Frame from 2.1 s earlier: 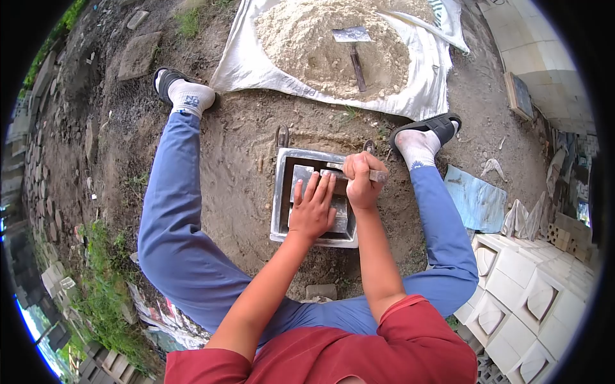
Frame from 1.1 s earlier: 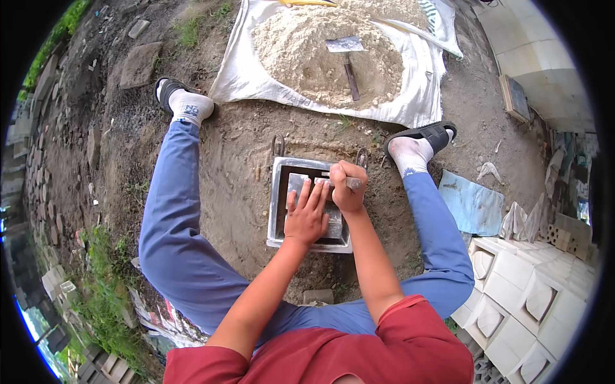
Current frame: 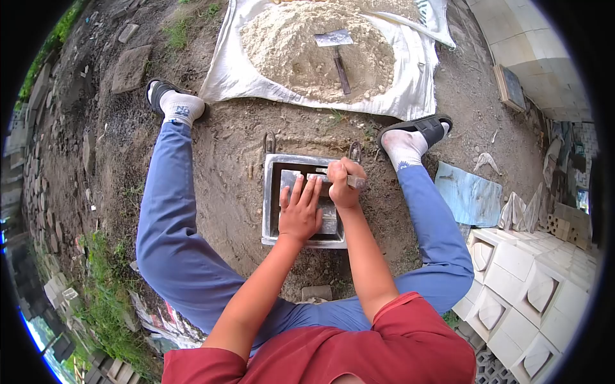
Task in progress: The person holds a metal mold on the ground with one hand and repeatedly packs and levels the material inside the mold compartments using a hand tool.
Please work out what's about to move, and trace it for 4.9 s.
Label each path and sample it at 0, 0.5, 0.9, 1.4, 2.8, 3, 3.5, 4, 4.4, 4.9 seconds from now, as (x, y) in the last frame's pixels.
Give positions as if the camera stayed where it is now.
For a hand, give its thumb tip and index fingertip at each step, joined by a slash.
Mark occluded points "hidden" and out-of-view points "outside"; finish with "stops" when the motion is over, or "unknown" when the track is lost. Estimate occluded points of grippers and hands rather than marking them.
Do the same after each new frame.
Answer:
wooden-handled metal scraper: (342, 178) (336, 171) (335, 171) (347, 170) (346, 173) (334, 180) (333, 169) (342, 180) (362, 182) (359, 188)
right hand: (335, 163)/(337, 176) (327, 156)/(332, 175) (326, 157)/(330, 176) (341, 151)/(342, 171) (343, 152)/(343, 174) (328, 162)/(331, 179) (323, 153)/(328, 170) (336, 163)/(339, 179) (357, 161)/(358, 182) (354, 176)/(350, 188)

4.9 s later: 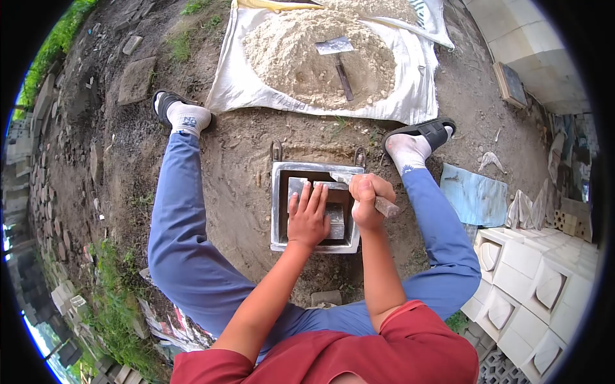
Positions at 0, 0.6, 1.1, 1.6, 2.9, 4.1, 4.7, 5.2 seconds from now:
wooden-handled metal scraper: (364, 192) (343, 186) (342, 178) (340, 174) (342, 179) (345, 188) (332, 183) (332, 186)
left hand: (324, 214)/(325, 186) (325, 215)/(326, 186) (324, 216)/(323, 189) (326, 216)/(323, 189) (317, 212)/(318, 186) (313, 210)/(317, 186) stops
right hand: (359, 180)/(355, 192) (339, 167)/(343, 181) (333, 163)/(338, 179) (332, 157)/(336, 175) (370, 187)/(344, 186) (370, 207)/(346, 190) (344, 194)/(333, 182) (338, 201)/(334, 190)

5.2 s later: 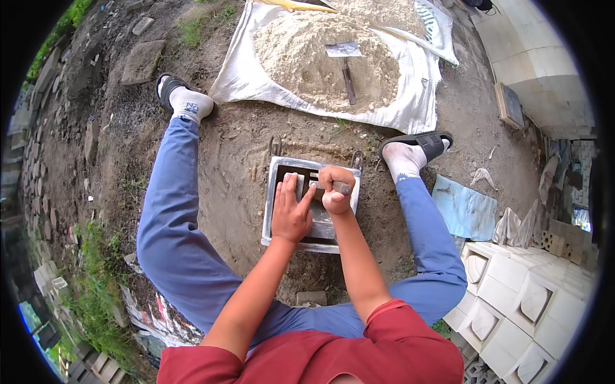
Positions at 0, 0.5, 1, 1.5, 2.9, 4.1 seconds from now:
wooden-handled metal scraper: (332, 183) (345, 175) (357, 179) (364, 181) (336, 191) (334, 178)
right hand: (337, 198)/(332, 188) (336, 160)/(341, 177) (351, 162)/(355, 182) (363, 163)/(364, 185) (331, 175)/(333, 187) (329, 160)/(332, 179)

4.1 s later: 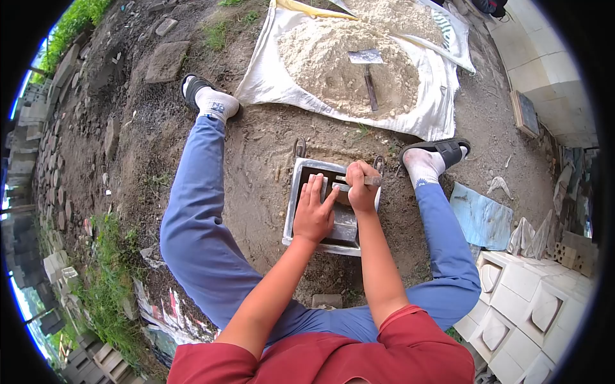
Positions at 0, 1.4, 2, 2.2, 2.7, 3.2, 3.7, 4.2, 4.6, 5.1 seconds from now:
wooden-handled metal scraper: (357, 180) (372, 189) (371, 181) (353, 183) (354, 180) (433, 230) (421, 244) (428, 242) (425, 217) (405, 202)
right hand: (353, 163)/(355, 181) (365, 172)/(368, 192) (369, 162)/(369, 184) (346, 168)/(348, 184) (344, 165)/(347, 180) (449, 223)/(440, 239) (427, 241)/(423, 252) (448, 258)/(422, 249) (468, 230)/(424, 219) (440, 213)/(404, 206)

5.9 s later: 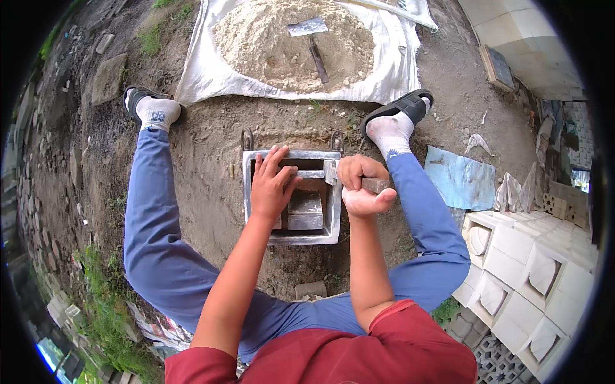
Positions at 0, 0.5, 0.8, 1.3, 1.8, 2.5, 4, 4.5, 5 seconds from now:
wooden-handled metal scraper: (357, 180) (346, 178) (359, 172) (360, 178) (344, 181) (349, 199) (358, 204) (363, 202) (367, 210)
right hand: (395, 193)/(357, 186) (372, 188)/(346, 180) (387, 181)/(356, 175) (382, 186)/(355, 178) (354, 188)/(339, 183) (387, 201)/(358, 198) (396, 214)/(364, 203) (403, 218)/(366, 204) (372, 232)/(371, 214)

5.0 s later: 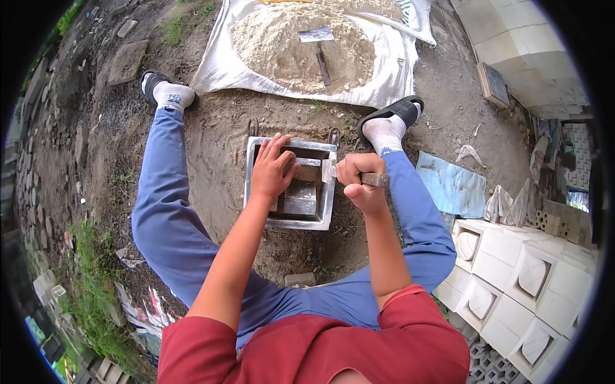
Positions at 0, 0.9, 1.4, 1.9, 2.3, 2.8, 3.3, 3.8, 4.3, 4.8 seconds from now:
wooden-handled metal scraper: (356, 176) (331, 179) (327, 189) (338, 192) (345, 190) (339, 179) (345, 182) (333, 174) (339, 168) (322, 172)
right hand: (359, 187)/(360, 185) (313, 163)/(325, 181) (312, 175)/(319, 190) (324, 178)/(332, 196) (341, 172)/(345, 195) (331, 163)/(336, 182) (343, 163)/(345, 183) (329, 154)/(331, 175) (333, 146)/(333, 166) (309, 155)/(315, 172)

